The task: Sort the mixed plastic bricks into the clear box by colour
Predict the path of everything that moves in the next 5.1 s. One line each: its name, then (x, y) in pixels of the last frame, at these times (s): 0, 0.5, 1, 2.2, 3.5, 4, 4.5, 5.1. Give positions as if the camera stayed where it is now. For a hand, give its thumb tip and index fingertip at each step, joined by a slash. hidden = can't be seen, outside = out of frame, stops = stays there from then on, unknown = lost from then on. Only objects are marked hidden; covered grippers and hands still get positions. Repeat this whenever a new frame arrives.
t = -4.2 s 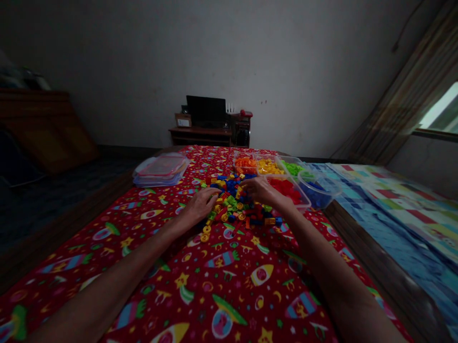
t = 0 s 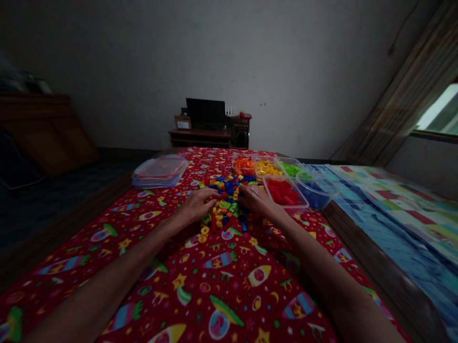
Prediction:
green plastic bricks: hidden hidden hidden hidden hidden hidden (224, 204) (288, 158)
left hand: (216, 200)/(221, 199) (222, 195)/(224, 192) (227, 202)/(228, 203) (223, 186)/(224, 191) (204, 219)/(210, 213) (195, 225)/(196, 223) (222, 202)/(221, 193) (202, 180)/(205, 179)
right hand: (243, 197)/(240, 195) (241, 194)/(240, 197) (243, 193)/(241, 197) (266, 173)/(262, 167) (238, 204)/(232, 203) (232, 207)/(228, 207) (219, 209)/(216, 207) (284, 162)/(284, 162)

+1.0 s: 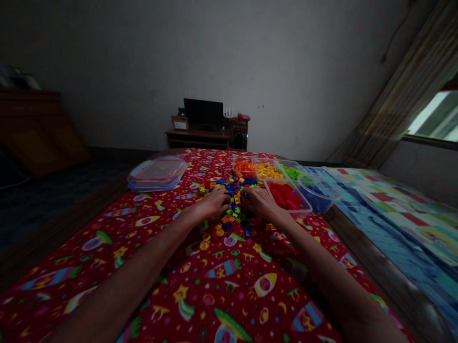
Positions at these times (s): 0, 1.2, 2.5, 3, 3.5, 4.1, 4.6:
green plastic bricks: hidden hidden hidden hidden (227, 209) (290, 162) hidden
left hand: (229, 206)/(229, 207) (225, 189)/(226, 195) (206, 224)/(211, 218) (196, 231)/(197, 229) (225, 207)/(223, 197) (202, 183)/(206, 182) (196, 187)/(199, 186)
right hand: (245, 197)/(243, 201) (269, 177)/(264, 170) (240, 209)/(234, 207) (235, 212)/(230, 211) (222, 214)/(218, 213) (285, 165)/(285, 165) (290, 157)/(290, 162)

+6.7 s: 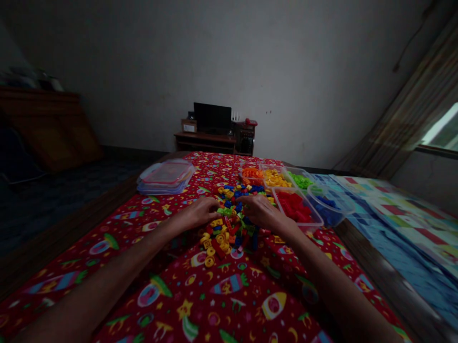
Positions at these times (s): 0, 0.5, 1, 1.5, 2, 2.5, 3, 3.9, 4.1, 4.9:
green plastic bricks: hidden (239, 204) (291, 172) hidden hidden hidden hidden hidden hidden hidden
left hand: (222, 213)/(221, 214) (229, 202)/(224, 211) (203, 218)/(207, 214) (207, 216)/(210, 212) (215, 214)/(217, 210) (216, 211)/(217, 209) (236, 210)/(232, 202) (212, 201)/(214, 199) (214, 202)/(216, 199) (215, 202)/(220, 200)
right hand: (248, 211)/(236, 203) (239, 209)/(236, 210) (291, 176)/(289, 176) (294, 164)/(292, 164) (259, 202)/(252, 202) (249, 210)/(246, 211) (237, 213)/(231, 206) (274, 167)/(272, 169) (249, 195)/(247, 198) (238, 216)/(235, 214)

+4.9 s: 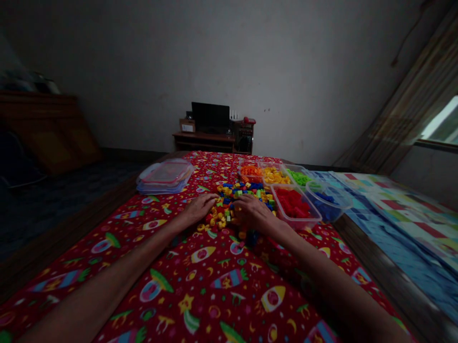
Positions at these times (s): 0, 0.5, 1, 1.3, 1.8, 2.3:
yellow plastic bricks: hidden hidden (244, 211) (236, 209) (268, 181) hidden
left hand: (214, 200)/(219, 198) (220, 214)/(222, 214) (227, 217)/(229, 214) (238, 211)/(237, 202) (217, 198)/(219, 200) (212, 199)/(215, 199)
right hand: (238, 213)/(234, 211) (251, 206)/(252, 210) (247, 217)/(241, 211) (238, 216)/(235, 217) (270, 182)/(267, 185) (262, 178)/(258, 181)

